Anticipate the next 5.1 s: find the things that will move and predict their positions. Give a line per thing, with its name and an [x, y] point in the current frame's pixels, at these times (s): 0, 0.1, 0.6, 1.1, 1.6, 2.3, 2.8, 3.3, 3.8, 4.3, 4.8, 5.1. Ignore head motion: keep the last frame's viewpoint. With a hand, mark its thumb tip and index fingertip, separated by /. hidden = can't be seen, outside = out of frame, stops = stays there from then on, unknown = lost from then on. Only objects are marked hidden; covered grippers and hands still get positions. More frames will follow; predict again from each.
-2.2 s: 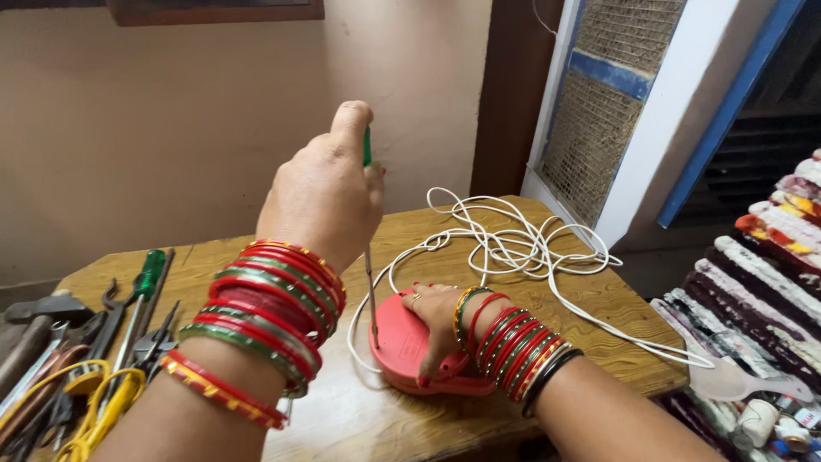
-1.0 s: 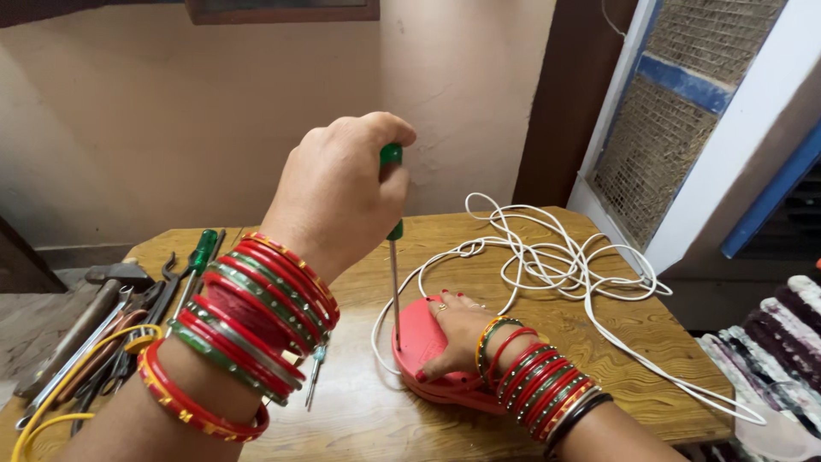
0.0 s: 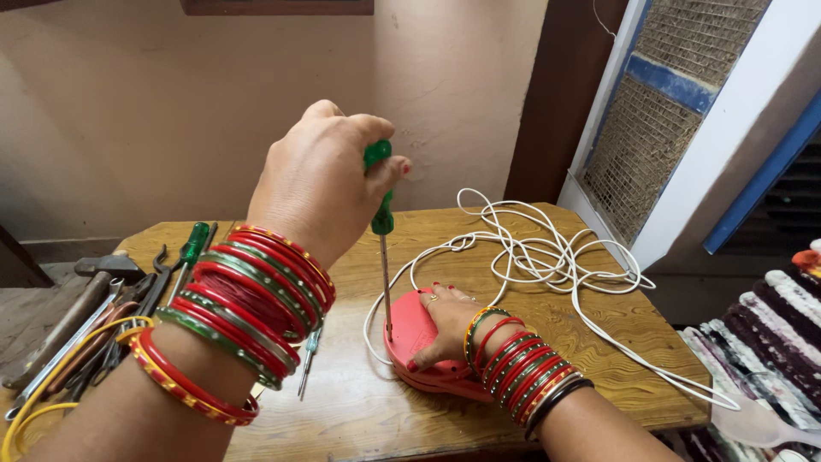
left hand: [399, 164]/[384, 134] [395, 162]/[386, 131] [408, 168]/[408, 128] [389, 169]/[406, 141] [409, 165]/[355, 151] [420, 169]/[372, 160] [403, 184]/[413, 145] [428, 176]/[380, 159] [412, 178]/[375, 159] [411, 181]/[390, 141] [413, 175]/[400, 129] [411, 187]/[385, 162]

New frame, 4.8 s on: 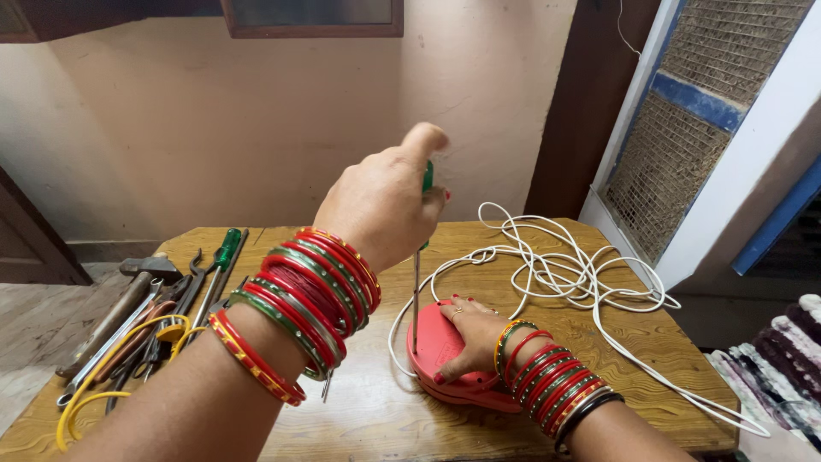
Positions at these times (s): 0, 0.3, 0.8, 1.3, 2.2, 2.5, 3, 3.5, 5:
left hand: [444, 190]/[433, 147] [442, 201]/[418, 177] [439, 202]/[435, 174] [455, 197]/[448, 164] [448, 182]/[426, 151] [429, 198]/[396, 194] [437, 205]/[429, 186] [460, 195]/[464, 160] [462, 202]/[467, 162]

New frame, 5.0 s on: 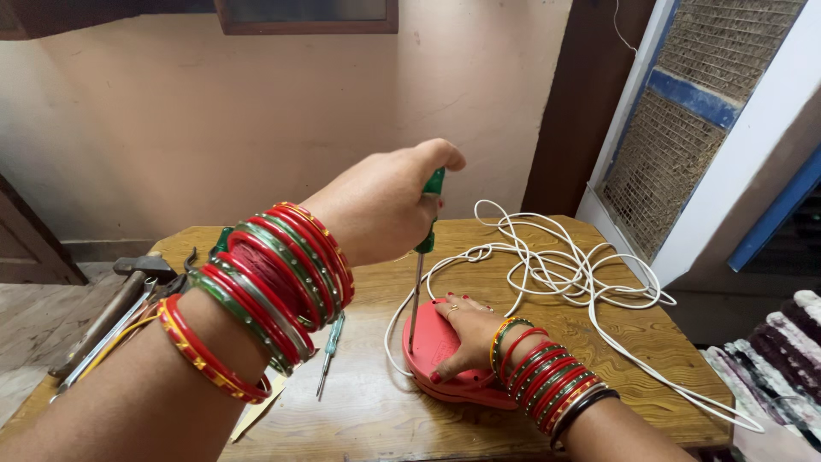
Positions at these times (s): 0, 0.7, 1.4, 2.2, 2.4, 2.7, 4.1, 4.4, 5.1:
left hand: [457, 200]/[462, 160] [431, 203]/[401, 184] [436, 199]/[447, 161] [443, 194]/[446, 161] [447, 192]/[406, 172] [433, 189]/[423, 162] [432, 194]/[420, 163] [444, 186]/[445, 140] [432, 210]/[401, 183]

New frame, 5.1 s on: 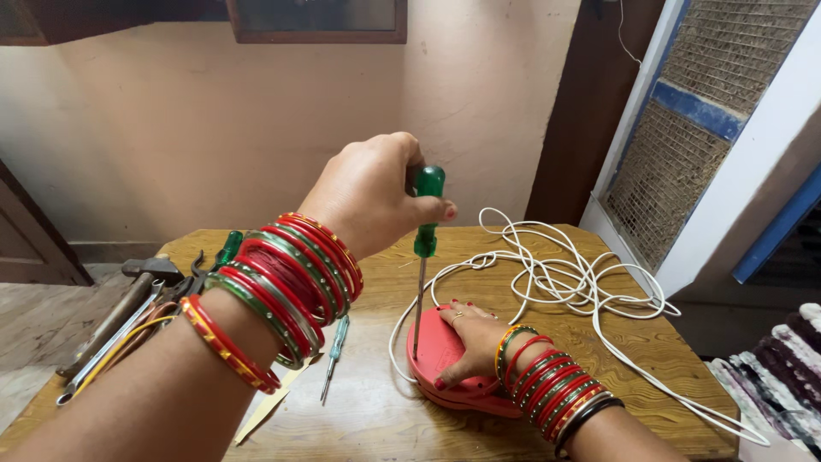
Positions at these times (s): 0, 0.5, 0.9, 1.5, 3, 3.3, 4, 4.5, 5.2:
large green-handled screwdriver: [425, 255] [420, 253] [418, 254] [427, 254] [429, 250] [426, 247] [384, 214] [388, 225] [397, 236]
left hand: [438, 216]/[407, 188] [448, 206]/[410, 183] [438, 207]/[407, 188] [465, 197]/[449, 156] [442, 201]/[430, 170] [441, 201]/[427, 161] [385, 156]/[353, 132] [390, 167]/[360, 145] [399, 182]/[374, 157]
right hand: [443, 387]/[445, 309] [443, 385]/[444, 307] [443, 386]/[445, 309] [443, 385]/[444, 307] [442, 386]/[445, 307] [443, 386]/[445, 307] [466, 406]/[425, 328] [419, 386]/[464, 317] [443, 407]/[450, 314]

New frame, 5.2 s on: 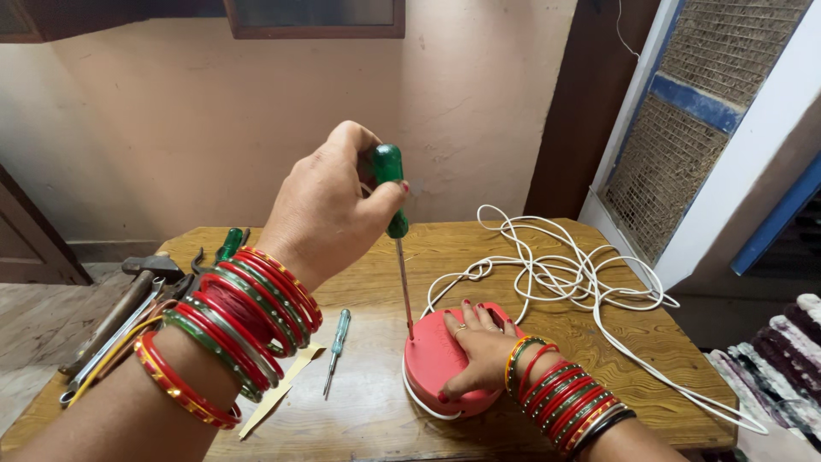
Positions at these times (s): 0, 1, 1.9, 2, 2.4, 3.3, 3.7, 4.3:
large green-handled screwdriver: [398, 236] [412, 237] [425, 237] [423, 237] [425, 238] [413, 237] [422, 236] [422, 236]
left hand: [400, 183]/[374, 158] [419, 179]/[409, 148] [453, 160]/[434, 149] [446, 168]/[436, 150] [451, 171]/[433, 156] [432, 150]/[441, 140] [443, 168]/[440, 133] [449, 162]/[449, 123]
right hand: [446, 404]/[451, 312] [446, 401]/[452, 311] [427, 390]/[453, 312] stops

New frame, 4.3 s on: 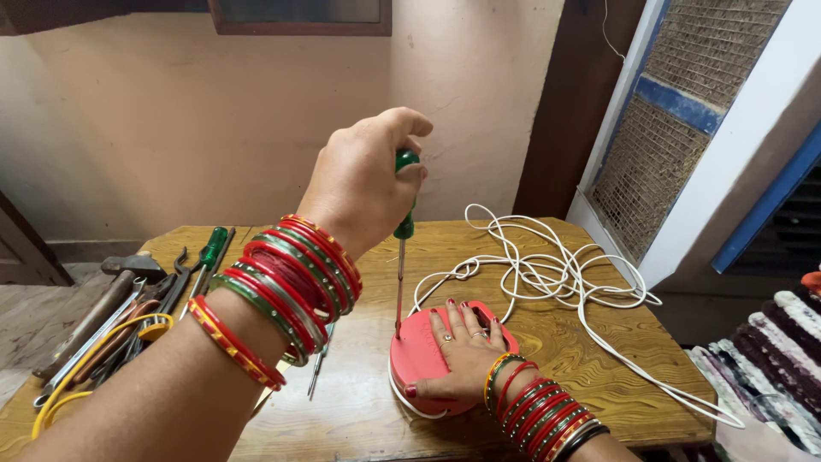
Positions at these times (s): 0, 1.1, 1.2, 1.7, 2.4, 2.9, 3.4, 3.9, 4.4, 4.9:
left hand: [428, 165]/[428, 126] [414, 167]/[402, 146] [414, 161]/[414, 137] [411, 159]/[416, 144] [436, 160]/[416, 145] [431, 159]/[408, 152] [413, 163]/[419, 126] [409, 170]/[416, 138] [402, 190]/[402, 149] [396, 194]/[397, 152]

